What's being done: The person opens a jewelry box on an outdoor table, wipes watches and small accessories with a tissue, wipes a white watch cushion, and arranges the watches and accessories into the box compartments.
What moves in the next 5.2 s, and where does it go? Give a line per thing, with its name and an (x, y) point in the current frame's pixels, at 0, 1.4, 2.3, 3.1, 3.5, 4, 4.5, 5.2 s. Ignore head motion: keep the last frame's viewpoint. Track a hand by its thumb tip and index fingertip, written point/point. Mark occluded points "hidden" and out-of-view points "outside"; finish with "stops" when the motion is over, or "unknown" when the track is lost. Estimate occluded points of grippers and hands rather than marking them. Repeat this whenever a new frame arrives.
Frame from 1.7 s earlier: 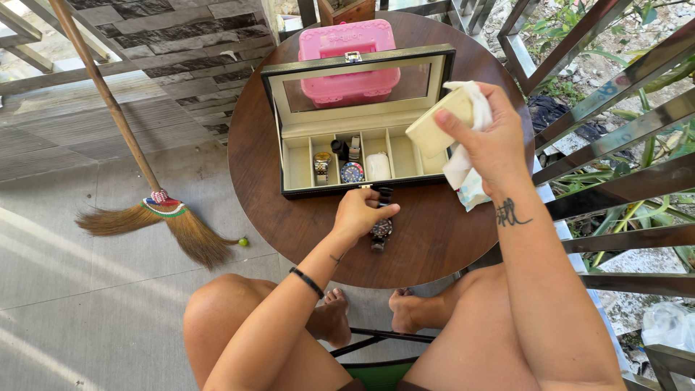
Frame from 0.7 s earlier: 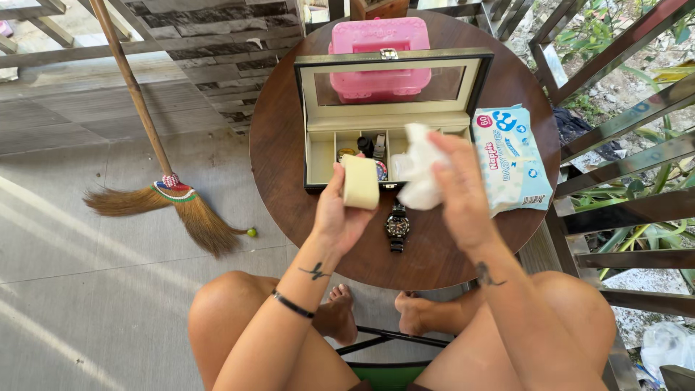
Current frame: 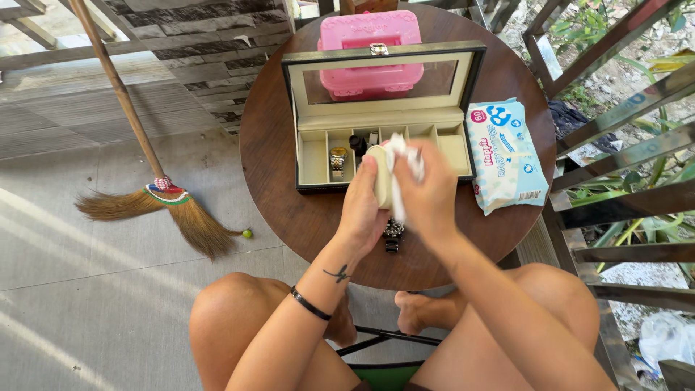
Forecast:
cream watch cushion: (380, 177) (357, 212) (361, 222) stops
cream watch cushion: (454, 153) (454, 153) (460, 158) (398, 142) (396, 136) (407, 154) (398, 151) (401, 157)
white wet wipe: (403, 168) (479, 186) (485, 181) (452, 110) (403, 158) (438, 141) (430, 131) (417, 129)
left hand: (360, 155)/(385, 143) (363, 218)/(335, 191) (351, 187)/(352, 182) (379, 155)/(398, 157) (377, 155)/(398, 163) (387, 168)/(406, 171) (399, 166)/(398, 159) (401, 182)/(386, 143)
right hand: (395, 162)/(401, 152) (449, 193)/(456, 126) (461, 171)/(473, 138) (453, 122)/(461, 101) (405, 150)/(418, 140) (415, 147)/(432, 142) (445, 157)/(429, 138) (432, 144)/(423, 117)

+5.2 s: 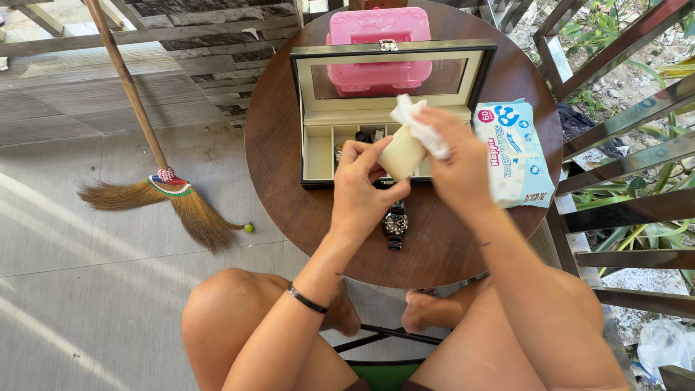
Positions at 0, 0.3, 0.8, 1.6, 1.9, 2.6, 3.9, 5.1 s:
cream watch cushion: (402, 152) (385, 139) (393, 156) (386, 151) (395, 146) (346, 123) (428, 205) (428, 205)
white wet wipe: (419, 124) (412, 166) (423, 142) (453, 133) (386, 172) (419, 135) (421, 119) (445, 134)
left hand: (402, 178)/(387, 138) (381, 172)/(367, 134) (397, 178)/(365, 130) (384, 168)/(375, 132) (380, 174)/(379, 132) (323, 132)/(350, 124) (348, 175)/(292, 150) (371, 178)/(377, 162)
right hand: (433, 140)/(426, 112) (417, 169)/(404, 153) (417, 147)/(418, 134) (458, 131)/(451, 113) (389, 169)/(385, 155) (432, 150)/(414, 120) (427, 111)/(428, 111) (462, 138)/(455, 127)

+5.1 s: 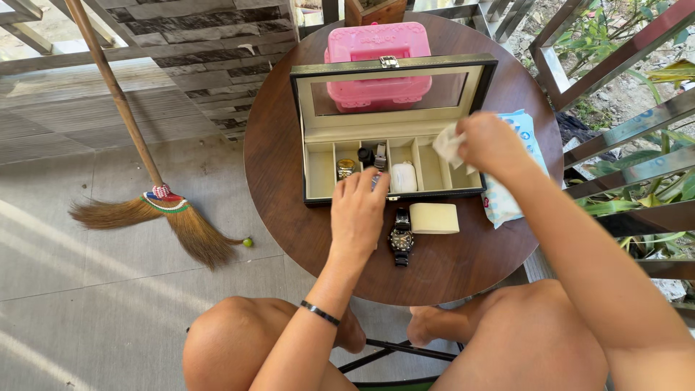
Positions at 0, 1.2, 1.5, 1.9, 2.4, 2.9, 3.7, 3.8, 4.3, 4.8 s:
white wet wipe: (448, 144) (449, 141) (452, 169) (482, 183) (437, 166) (493, 127) (429, 170) (444, 173) (428, 147) (431, 160)
left hand: (377, 192)/(382, 175) (391, 197)/(385, 193) stops
right hand: (466, 148)/(459, 137) (455, 159)/(453, 153) (477, 176)/(473, 178) (491, 162)/(475, 163) (437, 178)/(443, 181) (505, 130)/(512, 128) (452, 182)/(424, 181) (476, 180)/(444, 177) (425, 156)/(424, 146) (435, 163)/(427, 153)

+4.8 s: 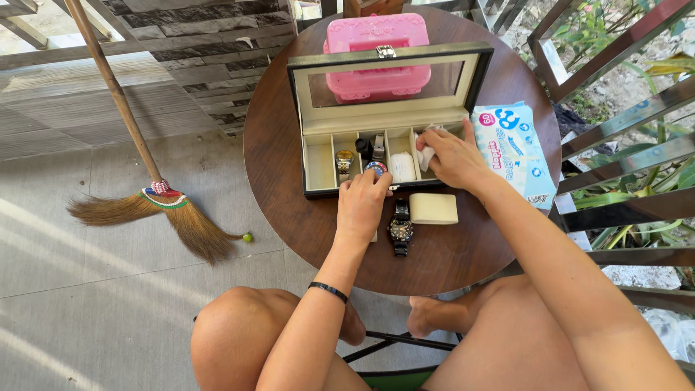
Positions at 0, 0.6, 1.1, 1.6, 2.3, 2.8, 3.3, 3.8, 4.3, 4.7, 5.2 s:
white wet wipe: (427, 152) (435, 137) (443, 124) (451, 112) (461, 94) (319, 106) (445, 100) (312, 101) (438, 111) (329, 109) (290, 87)
right hand: (431, 155)/(423, 145) (430, 148)/(435, 142) (468, 134)/(456, 139) (427, 142)/(425, 144) (484, 105)/(469, 95) (314, 123)/(302, 122) (451, 115)/(456, 110) (312, 122)/(310, 115) (450, 106)/(451, 92) (307, 133)/(306, 126) (313, 102)/(292, 88)

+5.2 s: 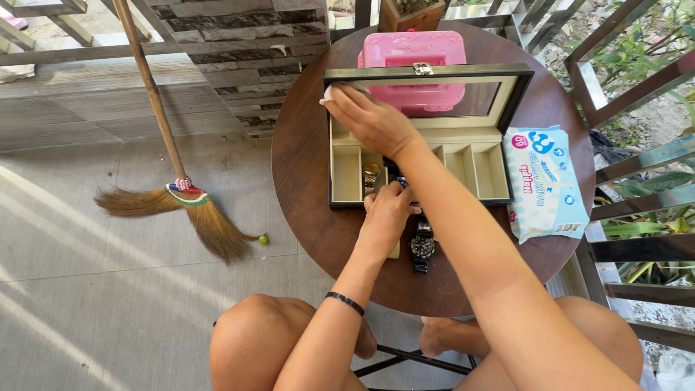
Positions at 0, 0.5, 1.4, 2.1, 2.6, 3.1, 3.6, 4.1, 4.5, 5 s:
white wet wipe: (328, 97) (498, 102) (464, 109) (380, 124) (485, 101) (419, 124) (365, 123) (472, 148) (611, 177) (529, 176)
right hand: (350, 113)/(330, 98) (501, 113)/(502, 103) (469, 124)/(461, 112) (387, 131)/(374, 123) (496, 108)/(497, 102) (385, 136)/(371, 124) (342, 143)/(337, 137) (434, 112)/(428, 94) (532, 151)/(547, 132) (486, 169)/(479, 151)

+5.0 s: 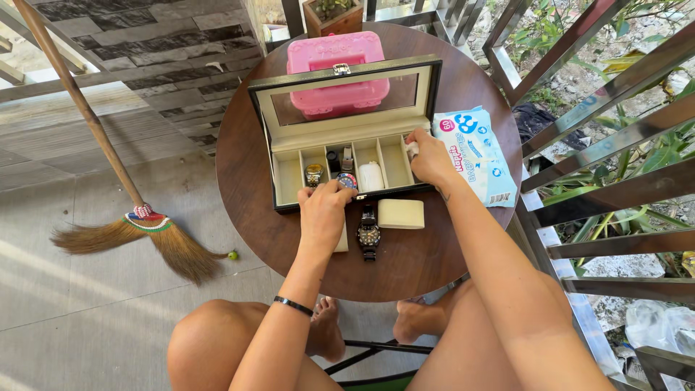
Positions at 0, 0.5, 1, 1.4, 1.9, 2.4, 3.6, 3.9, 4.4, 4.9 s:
cream watch cushion: (401, 214) (401, 214) (401, 214) (401, 210) (419, 165) (391, 147) (353, 174) (370, 178) (402, 146) (409, 167)
white wet wipe: (413, 151) (423, 162) (480, 190) (470, 255) (458, 254) stops
black metal wristwatch: (368, 235) (368, 235) (368, 235) (368, 235) (371, 221) (354, 168) (371, 179) (391, 172) (419, 146) (389, 164)
left hand: (343, 197)/(354, 193) (345, 195)/(354, 194) (341, 200)/(355, 184) (358, 224)/(354, 211) (382, 231)/(358, 214) (358, 189)/(342, 128) (367, 207)/(344, 136) (370, 178)/(375, 161) (391, 197)/(374, 156) (377, 190)/(381, 177)
right hand: (419, 154)/(411, 138) (427, 137)/(422, 129) (489, 152)/(482, 136) (422, 214)/(426, 193) (414, 195)/(440, 168) (390, 157)/(390, 136) (382, 164)/(364, 162) (412, 155)/(375, 157) (444, 128)/(394, 137) (435, 143)/(385, 153)

